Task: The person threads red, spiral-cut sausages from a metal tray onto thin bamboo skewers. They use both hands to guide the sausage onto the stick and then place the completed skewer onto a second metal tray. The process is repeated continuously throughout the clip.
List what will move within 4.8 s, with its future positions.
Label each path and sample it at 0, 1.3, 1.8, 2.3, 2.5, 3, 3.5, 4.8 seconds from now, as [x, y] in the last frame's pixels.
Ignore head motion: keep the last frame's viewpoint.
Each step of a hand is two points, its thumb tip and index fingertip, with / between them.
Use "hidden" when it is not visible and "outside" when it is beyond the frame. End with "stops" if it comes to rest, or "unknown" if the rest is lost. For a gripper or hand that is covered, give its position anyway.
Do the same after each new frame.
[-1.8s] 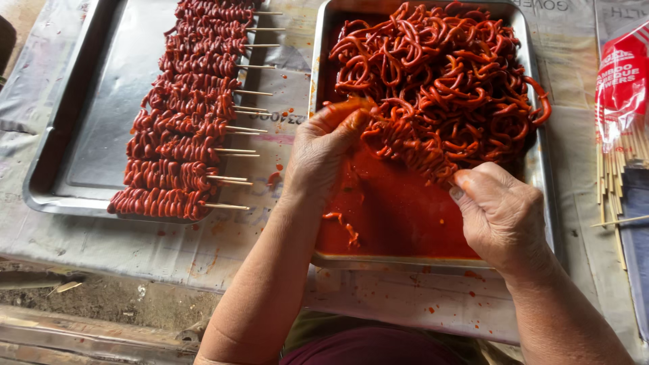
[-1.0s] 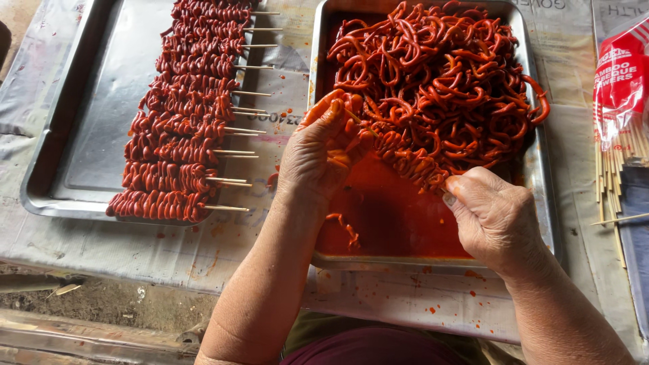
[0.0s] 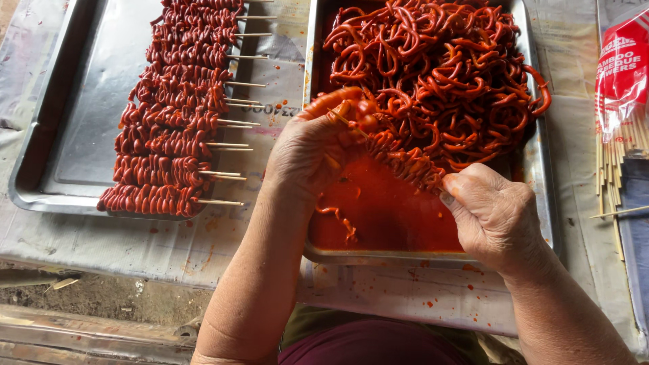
left hand: [345, 111]/[356, 88] [334, 106]/[346, 88] [330, 104]/[331, 91] [345, 116]/[344, 106] [357, 118]/[355, 102] [341, 107]/[350, 107] [331, 99]/[340, 95] [342, 105]/[347, 103]
right hand: [443, 191]/[444, 183] [454, 186]/[457, 177] [453, 186]/[452, 177] [456, 187]/[454, 175] [453, 189]/[450, 178] [455, 186]/[456, 178] stops

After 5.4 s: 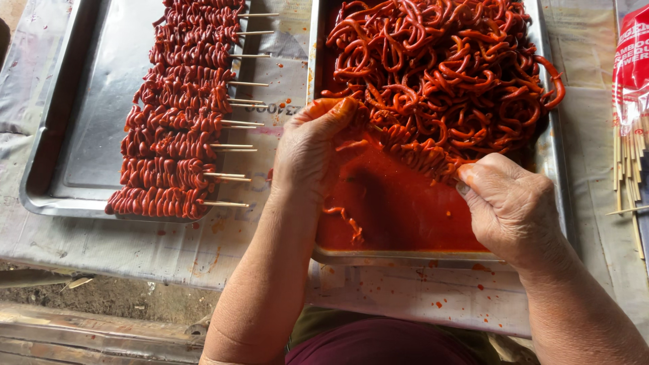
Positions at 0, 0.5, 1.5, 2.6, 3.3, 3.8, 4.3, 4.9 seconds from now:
bamboo skewer threaded with red sausage: [419, 154] [421, 156] [420, 157] [424, 151] [416, 144] [409, 145] [409, 144] [405, 151]
left hand: [344, 104]/[349, 103] [360, 111]/[370, 103] [381, 135]/[375, 109] [375, 142]/[377, 130] [376, 130]/[383, 118] [368, 125]/[373, 118] [365, 131]/[373, 116] [369, 137]/[380, 127]
right hand: [462, 182]/[461, 172] [461, 187]/[459, 177] [461, 185]/[457, 177] [459, 186]/[457, 180] [452, 182]/[439, 177] [445, 175]/[444, 169] [449, 175]/[449, 166] [443, 188]/[438, 183]

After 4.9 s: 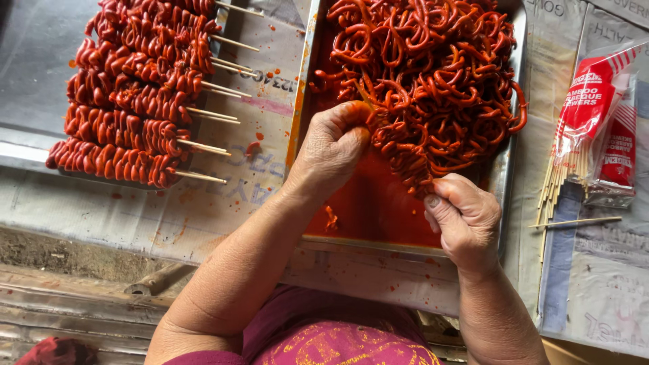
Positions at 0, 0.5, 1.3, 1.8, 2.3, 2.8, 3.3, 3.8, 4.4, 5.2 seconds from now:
bamboo skewer threaded with red sausage: [404, 155] [418, 150] [458, 126] [539, 126] [543, 127] [530, 133] [477, 131] [416, 152] [403, 157] [411, 151]
red sausage strand: hidden hidden hidden hidden [380, 116] [437, 97] [370, 118] [357, 118] [348, 121] [376, 116]
small red sausage scrap: [332, 217] [332, 217] [332, 217] [341, 228] [329, 225] stops
left hand: [370, 130]/[384, 123] [389, 139]/[398, 126] [366, 186]/[359, 185] [337, 230]/[342, 232] [389, 138]/[385, 128] [430, 90]/[442, 65] [377, 84]/[373, 79] [336, 87]/[338, 87] [334, 89]/[337, 77] [365, 108]/[371, 124]
right hand: [429, 198]/[427, 194] [439, 191]/[432, 186] [475, 176]/[471, 172] [541, 174]/[536, 182] [543, 178]/[538, 179] [531, 181]/[527, 179] [492, 177]/[499, 178] [443, 191]/[450, 185] [433, 192]/[436, 186] [438, 186]/[444, 181]

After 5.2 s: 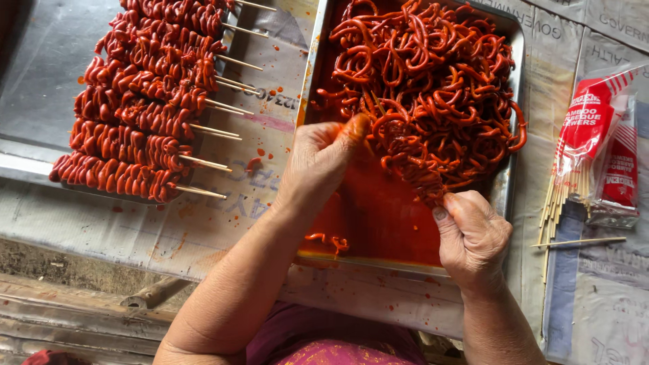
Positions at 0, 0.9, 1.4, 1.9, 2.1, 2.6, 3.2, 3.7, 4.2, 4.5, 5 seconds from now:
red sausage strand: [377, 132] [364, 145] [352, 143] [356, 141] [355, 142] [356, 142] [375, 131] [387, 128] [391, 127] [374, 134] [370, 137]
left hand: [367, 124]/[372, 139] [347, 120]/[353, 116] [338, 105]/[340, 99] [343, 118]/[347, 112] [336, 113]/[341, 98] [350, 120]/[349, 104] [359, 123]/[371, 119] [363, 127]/[378, 118] [373, 135]/[386, 134] [351, 121]/[361, 111] [349, 124]/[357, 115]
right hand: [439, 203]/[445, 198] [441, 213]/[444, 206] [443, 212]/[442, 205] [442, 206]/[445, 200] [441, 205]/[445, 199] [443, 206]/[446, 201] [442, 213]/[443, 207] [451, 214]/[449, 210] [449, 212]/[449, 206] [443, 215]/[445, 208] [446, 216]/[447, 210]

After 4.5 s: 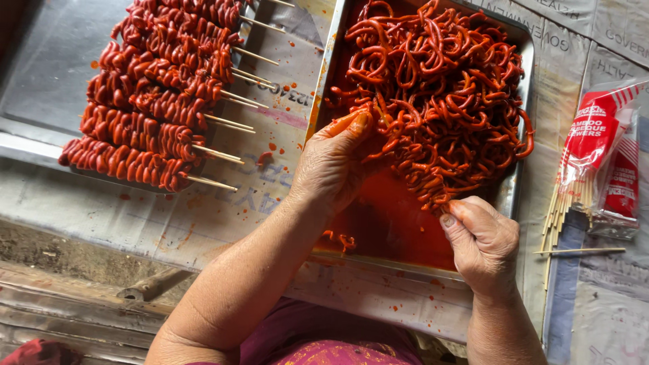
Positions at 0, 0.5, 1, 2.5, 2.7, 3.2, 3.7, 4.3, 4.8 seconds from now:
bamboo skewer threaded with red sausage: [420, 172] [421, 178] [416, 178] [416, 176] [416, 175] [419, 178] [415, 180] [472, 159] [487, 161]
left hand: [362, 117]/[371, 108] [360, 119]/[367, 112] [350, 107]/[365, 103] [371, 125]/[376, 124] [367, 124]/[377, 121] [370, 129]/[383, 124] [382, 139]/[382, 129] [393, 111]/[395, 99] [373, 132]/[374, 127]
right hand: [446, 215]/[448, 207] [448, 215]/[450, 209] [448, 216]/[450, 210] [447, 215]/[449, 208] [445, 214]/[448, 207] [440, 214]/[443, 207] [437, 216]/[442, 208] [496, 196]/[504, 197] [503, 198]/[513, 198]

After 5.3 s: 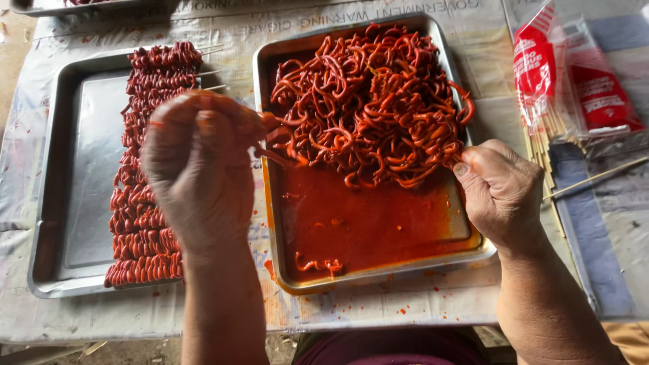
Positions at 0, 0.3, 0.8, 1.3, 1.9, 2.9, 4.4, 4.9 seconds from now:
bamboo skewer threaded with red sausage: [424, 127] [403, 157] [366, 173] stops
red sausage strand: [276, 147] [321, 165] [311, 165] [321, 164] [314, 157] [306, 154] [302, 155] [301, 166]
left hand: [215, 127]/[215, 112] [298, 141]/[304, 131] [280, 140]/[293, 134] [298, 144]/[307, 139] [286, 141]/[294, 135] [281, 144]/[294, 136] [281, 141]/[279, 124] [275, 140]/[280, 129]
right hand: [460, 160]/[462, 157] [439, 178]/[439, 173] [420, 195]/[413, 187] [412, 198]/[407, 191] [410, 196]/[409, 191] [413, 193]/[412, 185] stops

